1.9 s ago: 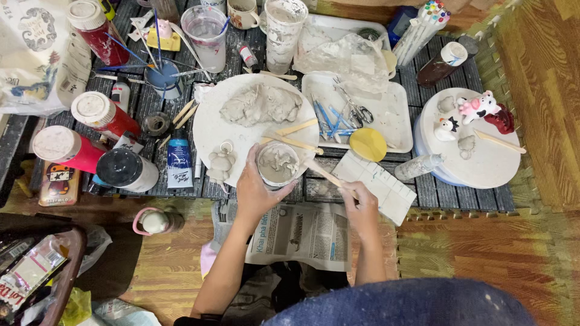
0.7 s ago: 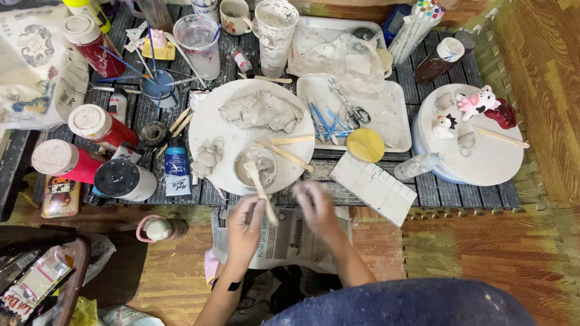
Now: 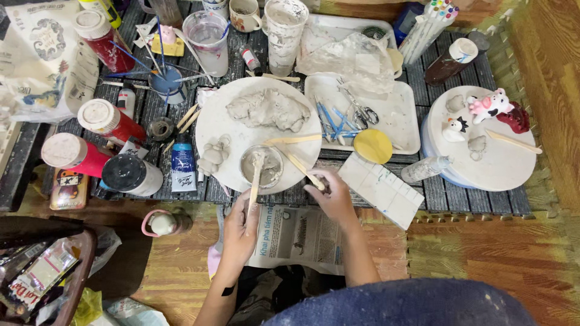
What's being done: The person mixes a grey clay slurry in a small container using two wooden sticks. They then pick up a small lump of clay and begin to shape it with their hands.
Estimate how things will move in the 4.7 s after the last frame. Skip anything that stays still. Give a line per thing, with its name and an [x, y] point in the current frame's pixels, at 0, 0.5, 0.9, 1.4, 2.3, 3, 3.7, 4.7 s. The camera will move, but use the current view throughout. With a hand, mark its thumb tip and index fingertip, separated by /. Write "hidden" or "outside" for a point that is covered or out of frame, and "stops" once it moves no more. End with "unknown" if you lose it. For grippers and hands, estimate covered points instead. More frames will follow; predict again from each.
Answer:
thin wooden sculpting stick: [303, 169] [302, 190] [280, 192] [287, 187] [285, 189] [290, 180] [278, 183] [290, 176]
left hand: [256, 206]/[255, 190] [255, 204]/[267, 206] [258, 203]/[263, 212] [255, 203]/[263, 210] [253, 202]/[260, 208] [252, 203]/[260, 207] [252, 205]/[257, 204] [246, 204]/[243, 194]
right hand: [309, 185]/[311, 172] [327, 192]/[325, 193] [301, 201]/[300, 199] [307, 195]/[305, 194] [306, 196]/[302, 198] [314, 186]/[308, 187] [303, 195]/[301, 196] [312, 188]/[308, 188]

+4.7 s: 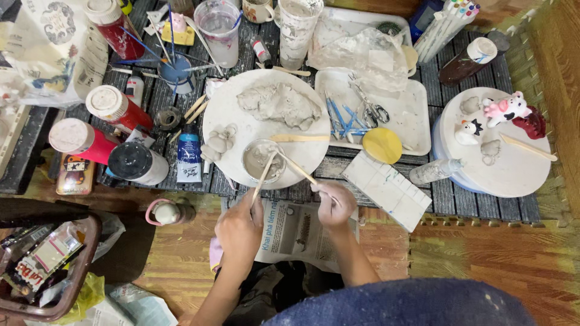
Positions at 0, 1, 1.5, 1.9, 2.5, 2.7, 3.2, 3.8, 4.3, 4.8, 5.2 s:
thin wooden sculpting stick: [304, 174] [301, 186] [303, 172] [294, 182] [287, 186] [299, 168] [295, 173] [292, 182] [303, 180] [298, 177] [294, 173]
left hand: [257, 198]/[254, 189] [256, 198]/[254, 196] [256, 202]/[254, 200] [256, 202]/[254, 200] [246, 198]/[245, 186] stops
right hand: [323, 187]/[320, 187] [322, 196]/[316, 197] [321, 182]/[316, 181] [311, 192]/[306, 194] [306, 197]/[300, 198] [321, 183]/[315, 182] [315, 183]/[309, 184] [309, 192]/[306, 193] [324, 195]/[318, 192] [316, 189]/[310, 188] [313, 187]/[309, 186]

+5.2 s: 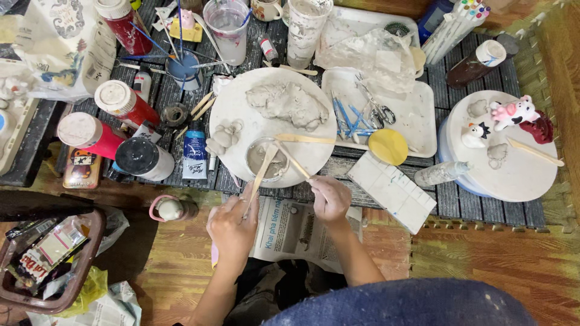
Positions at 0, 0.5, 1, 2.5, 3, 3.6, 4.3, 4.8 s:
small cup of grey clay slurry: [267, 159] [267, 159] [267, 159] [278, 156] [281, 155] [284, 155] [297, 157] [299, 161]
clay-coated wooden spatula stick: [259, 177] [259, 180] [245, 160] [243, 143] [245, 143] [247, 146] [266, 160] [274, 168]
thin wooden sculpting stick: [300, 168] [306, 165] [320, 158] [345, 149] [333, 138] [338, 163] [337, 178] [346, 164]
left hand: [254, 198]/[250, 183] [254, 199]/[251, 186] [244, 183]/[241, 181] [286, 179]/[259, 141] [287, 178]/[260, 141] [293, 177]/[264, 144] [306, 179]/[277, 149] [304, 184]/[281, 154]
right hand: [318, 183]/[315, 182] [326, 179]/[321, 174] [342, 157]/[335, 157] [357, 151]/[359, 148] [349, 138]/[347, 135] [357, 163]/[353, 160] [353, 184]/[350, 185] [357, 164]/[357, 164]

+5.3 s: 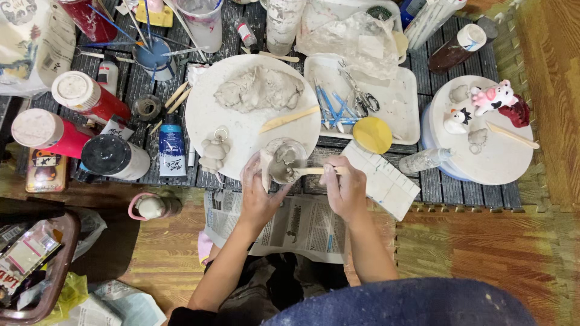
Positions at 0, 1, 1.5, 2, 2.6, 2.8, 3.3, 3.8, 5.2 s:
small cup of grey clay slurry: [285, 162] [280, 158] [275, 153] [272, 155] [256, 157] stops
clay-coated wooden spatula stick: [266, 169] [246, 159] [238, 144] [231, 140] [215, 171] [236, 170] [277, 172] [315, 146] [318, 162]
thin wooden sculpting stick: [317, 170] [317, 159] [333, 153] [342, 154] [302, 131] [296, 139] stops
left hand: [289, 183]/[267, 161] [289, 182]/[258, 148] [291, 174]/[253, 139] [283, 175]/[251, 137] [224, 198]/[232, 188] [237, 201]/[247, 212] [270, 200]/[278, 221] [245, 187]/[240, 170] [278, 175]/[230, 153]
right hand: [328, 165]/[328, 167] [322, 163]/[316, 162] [354, 149]/[346, 151] [359, 152]/[354, 153] [315, 132]/[321, 129] [323, 149]/[327, 147] [274, 193]/[272, 188] [323, 153]/[320, 147] [337, 167]/[323, 167]

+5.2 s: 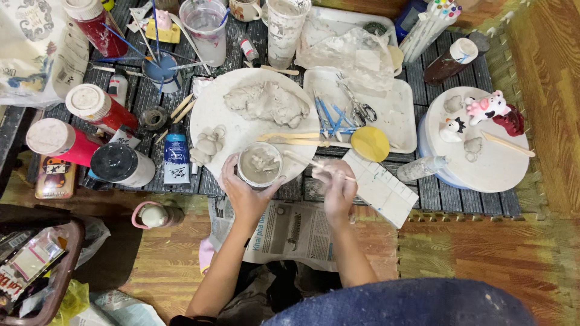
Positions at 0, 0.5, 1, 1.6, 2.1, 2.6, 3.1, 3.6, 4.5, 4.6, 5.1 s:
small cup of grey clay slurry: [260, 165] [261, 163] [279, 171] [264, 166] [257, 164] [257, 165] [259, 168] [260, 169] [261, 179] stops
clay-coated wooden spatula stick: [320, 166] [309, 194] [319, 184] [343, 176] [313, 159] [324, 171] [274, 174] [323, 167] [312, 158] [310, 157] [315, 163]
left hand: [281, 179]/[235, 157] [280, 181]/[237, 155] [281, 191]/[263, 165] [280, 185]/[242, 157] [273, 186]/[236, 152] [273, 185]/[235, 154] [275, 185]/[238, 155] [276, 188]/[238, 156] [279, 194]/[237, 165] stops
right hand: [338, 170]/[324, 170] [331, 194]/[320, 198] [323, 190]/[322, 190] [357, 177]/[346, 177] [336, 161]/[326, 160] [346, 175]/[334, 174] [289, 181]/[280, 179] [346, 168]/[336, 168] [330, 157]/[328, 148] [328, 154]/[326, 147] [333, 161]/[333, 157]

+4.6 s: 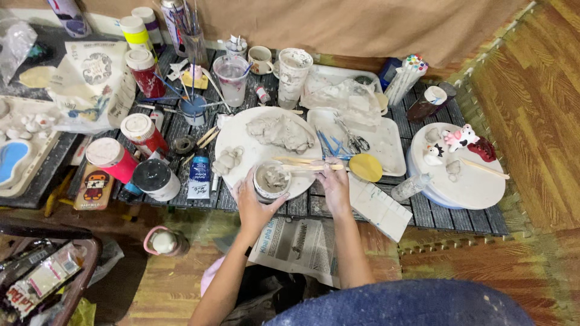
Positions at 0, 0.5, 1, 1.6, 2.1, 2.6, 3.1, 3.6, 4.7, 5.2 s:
small cup of grey clay slurry: [272, 180] [270, 178] [270, 178] [273, 180] [272, 178] [272, 177] [282, 182] stops
clay-coated wooden spatula stick: [313, 168] [317, 171] [337, 173] [317, 164] [327, 167] [313, 197] [317, 191] [337, 196] [319, 183] [336, 199]
left hand: [286, 196]/[254, 166] [283, 195]/[252, 165] [284, 196]/[252, 165] [285, 198]/[255, 165] [285, 200]/[257, 165] [286, 197]/[257, 164] [291, 198]/[265, 168] stops
right hand: [328, 165]/[326, 159] [332, 169]/[332, 166] [351, 174]/[352, 170] [332, 151]/[328, 147] [352, 168]/[343, 165] [326, 208]/[317, 207] [324, 196]/[317, 196] [353, 200]/[343, 200] [337, 193]/[328, 193] [352, 206]/[341, 202]

